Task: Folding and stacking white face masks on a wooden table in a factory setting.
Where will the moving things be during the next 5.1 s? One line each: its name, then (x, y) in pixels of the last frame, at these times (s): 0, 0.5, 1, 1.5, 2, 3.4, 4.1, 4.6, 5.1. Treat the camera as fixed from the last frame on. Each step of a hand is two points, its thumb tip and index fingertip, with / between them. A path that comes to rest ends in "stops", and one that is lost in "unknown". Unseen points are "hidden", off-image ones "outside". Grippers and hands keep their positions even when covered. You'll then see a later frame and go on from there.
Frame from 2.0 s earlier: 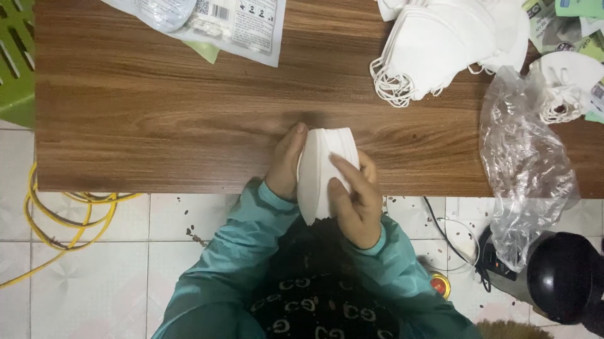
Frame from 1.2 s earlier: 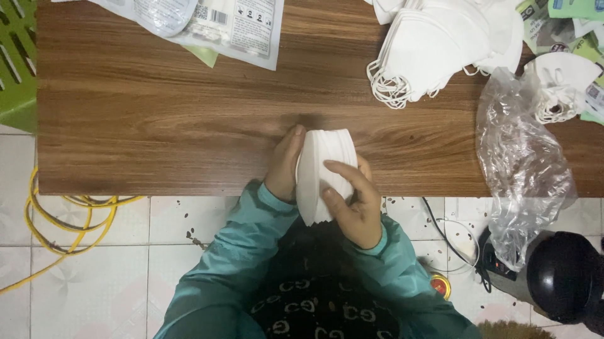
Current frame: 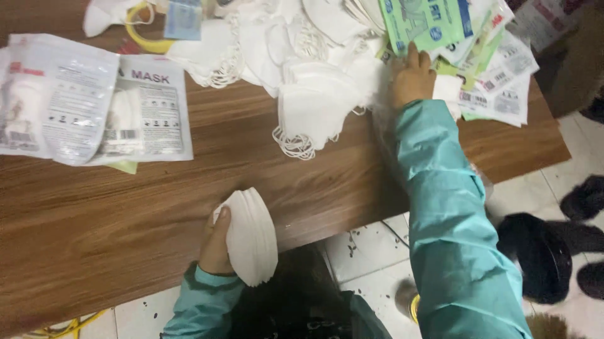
thick bundle of folded white masks: (249, 235) (251, 238) (148, 291) (254, 265) (275, 282) (278, 237) (274, 240) hidden hidden
green Bao An 9A mask pouch: (425, 21) (402, 2) (228, 193) (215, 202) (215, 202) (214, 216) (194, 230) (241, 239) (238, 269)
left hand: (226, 207)/(234, 196) (228, 210)/(238, 199) (105, 267)/(134, 246) (255, 249)/(234, 226) (268, 245)/(242, 215) (268, 234)/(264, 237) (242, 245)/(244, 259) (297, 273)/(290, 273) (184, 291)/(181, 255)
right hand: (395, 84)/(395, 59) (390, 49)/(409, 16) (180, 258)/(160, 226) (289, 244)/(255, 227) (281, 273)/(269, 255) (288, 250)/(286, 214) (282, 250)/(275, 225) (252, 271)/(238, 247) (242, 262)/(230, 238)

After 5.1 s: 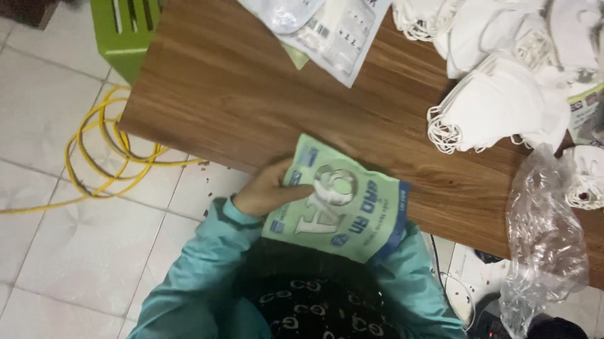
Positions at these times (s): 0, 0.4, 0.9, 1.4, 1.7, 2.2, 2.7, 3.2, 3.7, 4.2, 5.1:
green Bao An 9A mask pouch: (338, 201) (191, 122) (185, 73) stops
fanned pile of white masks: (486, 105) (486, 105) (491, 108) (475, 126) (484, 121) stops
neat stack of white masks: hidden hidden hidden hidden (441, 135) (386, 178) stops
folded white mask: hidden hidden hidden hidden hidden hidden (436, 129) (446, 132) (388, 186) stops
left hand: (312, 187)/(317, 157) (166, 129)/(144, 104) (272, 130)/(246, 101) (384, 167)/(389, 151) (383, 164)/(390, 156) (378, 165)/(381, 153) (372, 153)/(380, 146) (374, 154)/(381, 147) (372, 150)/(381, 146) (374, 155)/(383, 154) (373, 150)/(381, 157)
right hand: (344, 197)/(345, 171) (410, 178)/(416, 165) (469, 119)/(507, 98) (438, 143)/(458, 124) (435, 146)/(446, 137) (393, 181)/(402, 172) (439, 143)/(470, 120) (452, 150)/(461, 139) (397, 177)/(406, 170) (393, 170)/(404, 162) (479, 153)/(485, 149)

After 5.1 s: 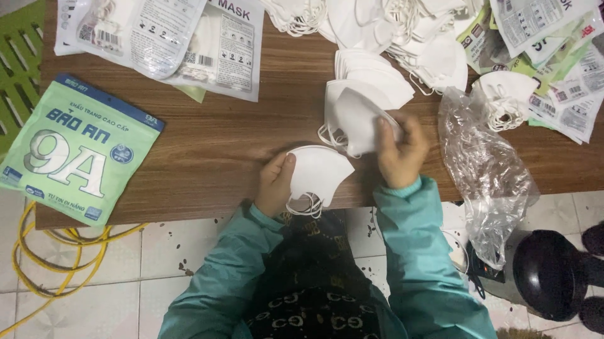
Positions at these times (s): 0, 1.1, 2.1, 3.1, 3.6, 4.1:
folded white mask: (361, 120) (318, 177) (321, 176) hidden hidden hidden
folded white mask: hidden (356, 106) (349, 107) (322, 178) stops
right hand: (382, 121)/(385, 115) (333, 148)/(341, 144) (354, 117)/(373, 83) (329, 166)/(334, 161) (349, 123)/(360, 114) (362, 106)/(371, 96)

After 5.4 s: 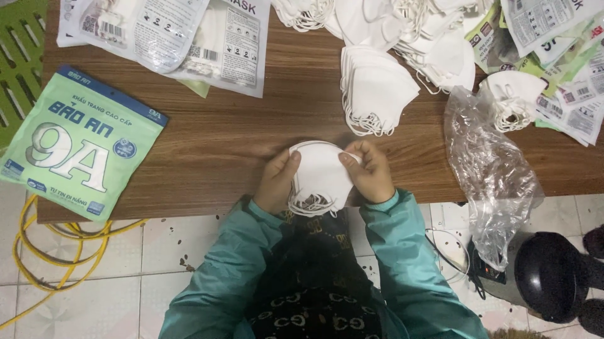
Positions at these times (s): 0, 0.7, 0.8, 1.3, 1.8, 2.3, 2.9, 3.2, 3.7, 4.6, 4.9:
folded white mask: hidden hidden hidden (374, 91) (373, 100) (324, 177) (325, 176) (325, 175) (322, 175) hidden hidden
folded white mask: hidden hidden hidden hidden hidden hidden hidden (375, 89) (368, 117) (321, 176) (324, 177)
right hand: (343, 151)/(346, 149) (338, 152)/(339, 147) (337, 153)/(339, 149) (379, 99)/(402, 67) (387, 97)/(394, 90) (334, 158)/(333, 142) (382, 91)/(395, 78) (379, 93)/(402, 59) (394, 107)/(399, 101) (330, 157)/(332, 154) (374, 95)/(382, 83)

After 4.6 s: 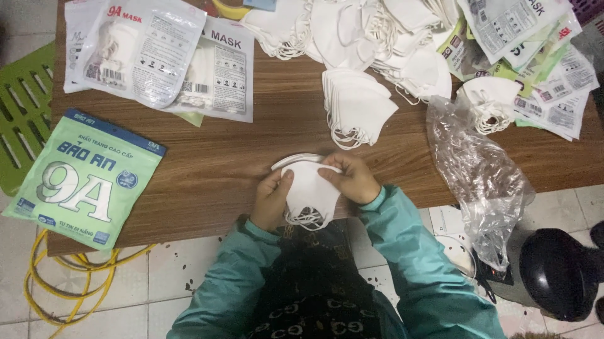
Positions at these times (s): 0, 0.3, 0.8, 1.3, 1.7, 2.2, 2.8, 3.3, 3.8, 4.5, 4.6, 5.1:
fanned pile of white masks: (357, 105) (357, 105) (357, 105) (357, 105) (357, 105) (357, 105) (357, 105) (357, 105) (357, 105) (357, 105) (335, 102) (330, 113)
folded white mask: hidden hidden (355, 108) (347, 122) (316, 188) (317, 189) (317, 187) (316, 186) hidden hidden hidden hidden
folded white mask: hidden hidden hidden hidden hidden hidden (353, 106) (352, 104) (334, 170) (318, 189) stops
right hand: (318, 171)/(321, 168) (354, 111)/(361, 99) (358, 113)/(373, 94) (376, 109)/(380, 106) (330, 165)/(328, 161) (346, 128)/(352, 121) (355, 115)/(376, 89) (367, 104)/(373, 93) (349, 147)/(349, 141) (351, 111)/(371, 82) (348, 116)/(367, 89) (356, 118)/(359, 110)

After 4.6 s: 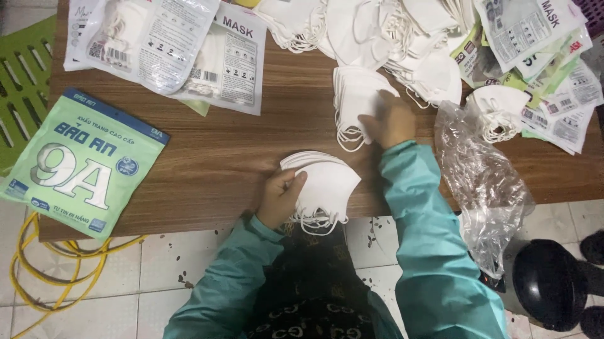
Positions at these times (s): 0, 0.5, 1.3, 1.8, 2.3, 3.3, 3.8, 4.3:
fanned pile of white masks: (359, 104) (353, 114) stops
folded white mask: hidden (356, 116) (354, 116) (347, 146) (327, 188) (327, 189) (322, 195) hidden
folded white mask: hidden hidden hidden hidden (360, 113) (351, 111) (348, 148) (325, 189)
left hand: (302, 172)/(308, 180) (300, 173)/(308, 174) (301, 173)/(308, 175) (301, 171)/(308, 180) (292, 165)/(309, 179) (301, 171)/(308, 176) (301, 170)/(309, 174) (310, 171)/(313, 173)
right hand: (359, 117)/(380, 91) (368, 119)/(371, 111) (375, 116)/(374, 113) (367, 127)/(368, 124) (337, 164)/(338, 164) (357, 119)/(370, 96) (361, 128)/(361, 124) (330, 169)/(330, 163)

